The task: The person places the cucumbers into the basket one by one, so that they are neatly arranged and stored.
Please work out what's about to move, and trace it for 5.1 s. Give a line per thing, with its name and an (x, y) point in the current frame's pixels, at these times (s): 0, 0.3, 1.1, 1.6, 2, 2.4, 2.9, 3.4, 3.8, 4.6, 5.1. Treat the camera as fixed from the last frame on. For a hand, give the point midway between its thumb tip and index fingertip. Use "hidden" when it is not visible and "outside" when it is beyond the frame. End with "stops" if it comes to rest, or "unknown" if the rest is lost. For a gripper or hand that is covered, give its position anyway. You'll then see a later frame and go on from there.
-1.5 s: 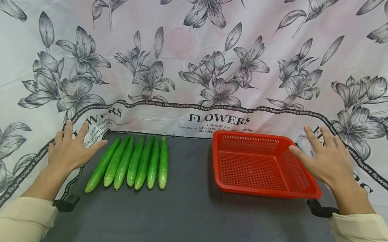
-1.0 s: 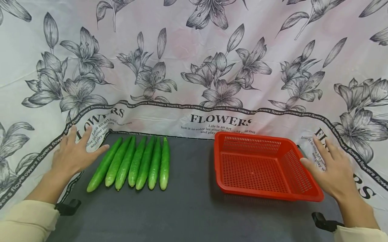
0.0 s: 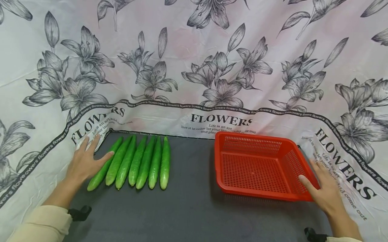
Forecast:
green cucumber: (105, 165) (105, 165) (105, 165) (105, 165) (105, 162) (105, 162) (104, 162) (105, 158) (109, 154) (131, 146) (151, 143)
left hand: (108, 142) (109, 146) (109, 151) (108, 154) (107, 157) (109, 160) (109, 163) (108, 158) (112, 153) (132, 145) (152, 142)
right hand: (308, 168) (303, 171) (299, 179) (302, 178) unknown

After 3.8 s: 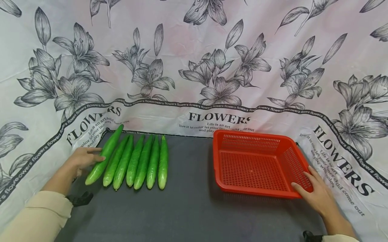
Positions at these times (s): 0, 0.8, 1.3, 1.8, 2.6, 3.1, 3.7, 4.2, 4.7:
green cucumber: (105, 155) (127, 147) (148, 143) (172, 144) (210, 144) (232, 148) (254, 157) (257, 169) (258, 177)
left hand: (109, 154) (129, 145) (150, 142) (172, 143) (208, 144) (228, 148) (249, 157) (254, 167) (255, 175)

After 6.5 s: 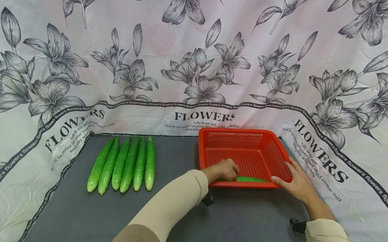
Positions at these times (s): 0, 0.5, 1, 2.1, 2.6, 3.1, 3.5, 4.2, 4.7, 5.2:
left hand: (241, 177) (243, 167) (243, 161) (201, 146) (184, 147) (162, 143) (148, 140) (124, 140) (111, 144) (104, 150)

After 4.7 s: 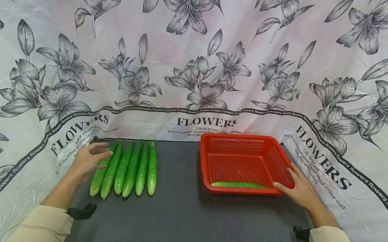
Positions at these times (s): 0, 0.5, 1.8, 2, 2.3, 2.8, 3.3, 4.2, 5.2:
green cucumber: (101, 171) (101, 171) (99, 170) (98, 169) (97, 169) (99, 163) (110, 154) (139, 148) (177, 144)
left hand: (115, 147) (107, 153) (104, 165) (103, 167) (101, 168) (103, 163) (114, 153) (141, 146) (174, 144)

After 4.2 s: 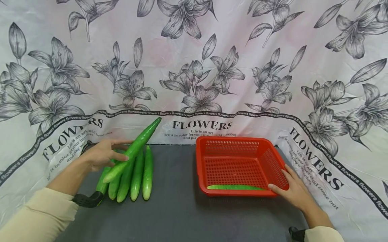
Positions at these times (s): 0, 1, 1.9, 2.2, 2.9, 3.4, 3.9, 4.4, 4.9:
green cucumber: (133, 151) (169, 147) (206, 152) (215, 151) (233, 156) (235, 164) (239, 169) (238, 174) (237, 178)
left hand: (136, 149) (169, 147) (203, 154) (213, 153) (230, 158) (232, 165) (234, 170) (234, 174) (234, 176)

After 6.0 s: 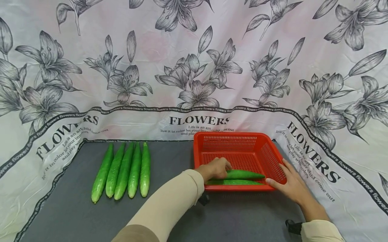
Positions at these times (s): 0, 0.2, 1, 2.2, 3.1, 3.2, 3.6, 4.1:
left hand: (231, 172) (230, 171) (241, 163) (217, 153) (167, 146) (160, 146) (138, 147) (115, 150)

